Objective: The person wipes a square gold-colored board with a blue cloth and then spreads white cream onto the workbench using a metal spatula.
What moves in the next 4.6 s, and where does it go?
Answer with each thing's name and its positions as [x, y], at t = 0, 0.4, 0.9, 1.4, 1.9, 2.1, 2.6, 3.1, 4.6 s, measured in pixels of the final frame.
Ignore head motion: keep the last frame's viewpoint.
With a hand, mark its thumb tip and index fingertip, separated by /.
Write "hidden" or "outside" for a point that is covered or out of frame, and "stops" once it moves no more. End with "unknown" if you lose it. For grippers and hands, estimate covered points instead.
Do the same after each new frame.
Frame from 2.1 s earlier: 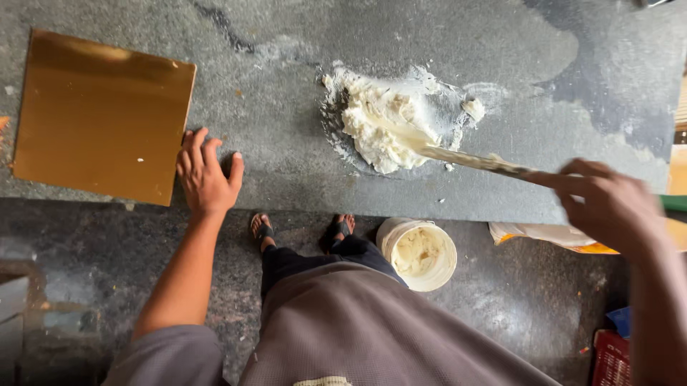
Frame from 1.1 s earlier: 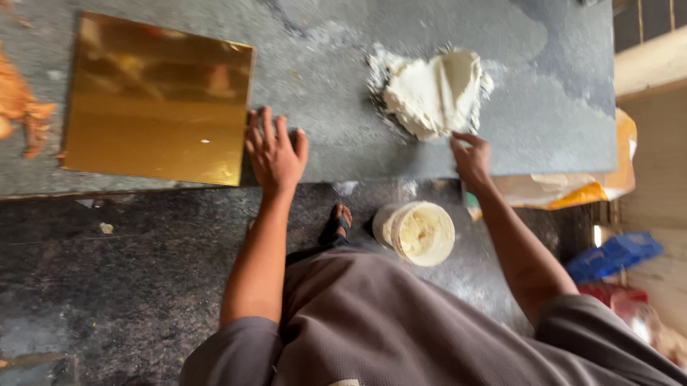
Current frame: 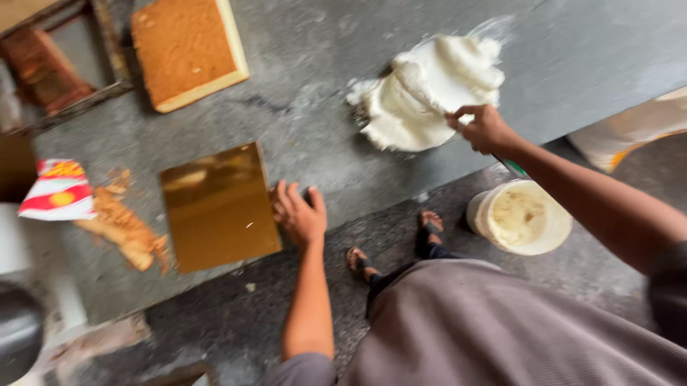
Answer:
metal spatula with green handle: [453, 120] [439, 144] [496, 98] [457, 163] [443, 119] [467, 122] [472, 98] [469, 111] [469, 111]
right hand: [466, 130]/[466, 124] [462, 139]/[457, 131] [521, 112]/[497, 102] [467, 183]/[464, 163] [453, 136]/[447, 112] [479, 132]/[471, 109] [478, 105]/[476, 90] [472, 131]/[472, 125] [472, 129]/[473, 124]

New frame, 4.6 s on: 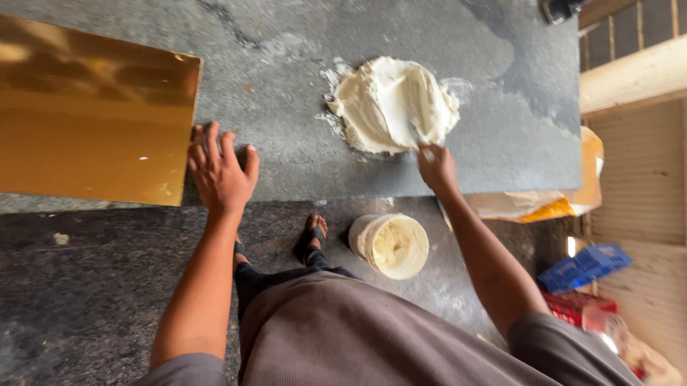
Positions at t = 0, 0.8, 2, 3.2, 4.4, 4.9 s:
metal spatula with green handle: [420, 139] [471, 164] [397, 138] [367, 164] [430, 109] [412, 139]
right hand: [417, 156]/[417, 152] [472, 169]/[467, 166] [400, 159]/[400, 153] [372, 184]/[377, 165] [437, 134]/[434, 114] [414, 146]/[412, 142]

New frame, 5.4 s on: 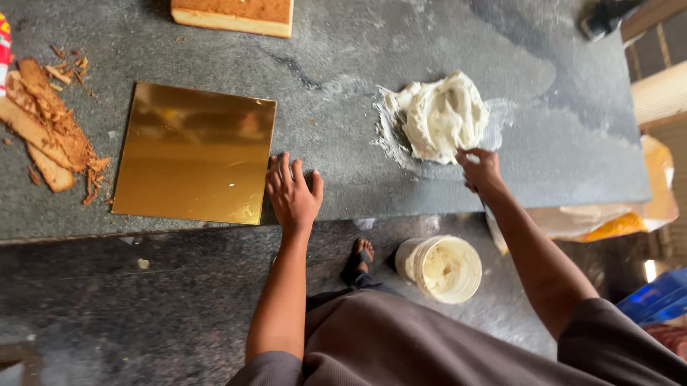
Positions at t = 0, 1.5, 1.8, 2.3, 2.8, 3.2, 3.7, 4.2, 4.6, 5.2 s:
metal spatula with green handle: [462, 154] [464, 173] [441, 154] [465, 185] [447, 137] [510, 164] [476, 133] [465, 158] [469, 168] [433, 172]
right hand: [460, 164]/[457, 158] [448, 172]/[452, 164] [451, 175]/[447, 159] [466, 204]/[469, 186] [448, 163]/[447, 148] [510, 185]/[514, 168] [485, 142]/[485, 129] [467, 167]/[465, 161] [469, 181]/[468, 172] [444, 183]/[439, 178]

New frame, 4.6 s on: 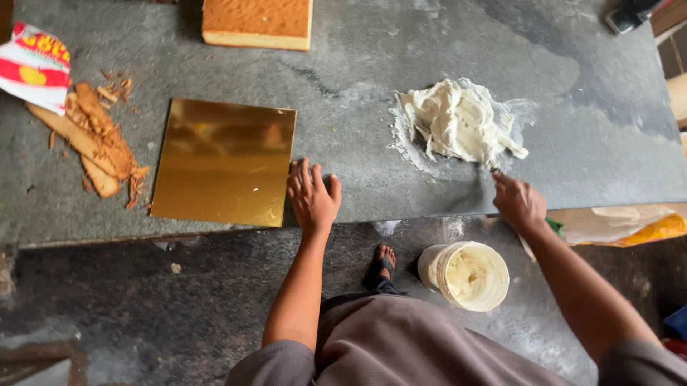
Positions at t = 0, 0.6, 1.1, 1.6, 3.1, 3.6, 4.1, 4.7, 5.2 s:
metal spatula with green handle: [494, 169] [456, 174] [468, 170] [481, 177] [481, 168] [483, 169] [419, 154] [538, 162] [439, 186]
right hand: [494, 182]/[493, 173] [468, 185]/[463, 181] [485, 178]/[481, 173] [479, 181]/[475, 170] [479, 177]/[478, 169] [496, 204]/[494, 182] [425, 172]/[424, 159] [543, 183]/[535, 170] [454, 221]/[452, 210]

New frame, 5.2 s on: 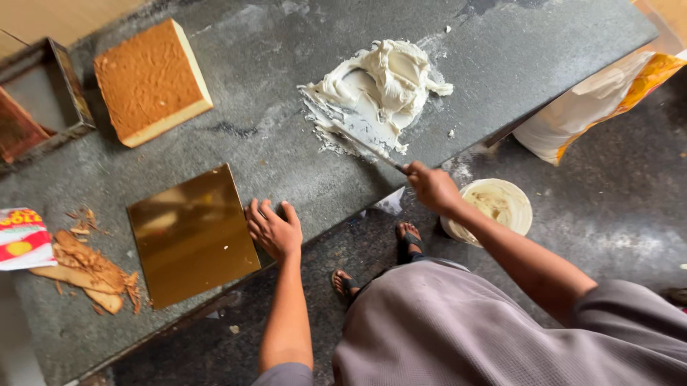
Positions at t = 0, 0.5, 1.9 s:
metal spatula with green handle: [384, 159] [467, 109] [414, 72]
right hand: [413, 183]/[407, 174] [477, 133]/[476, 114] [432, 81]/[425, 71]

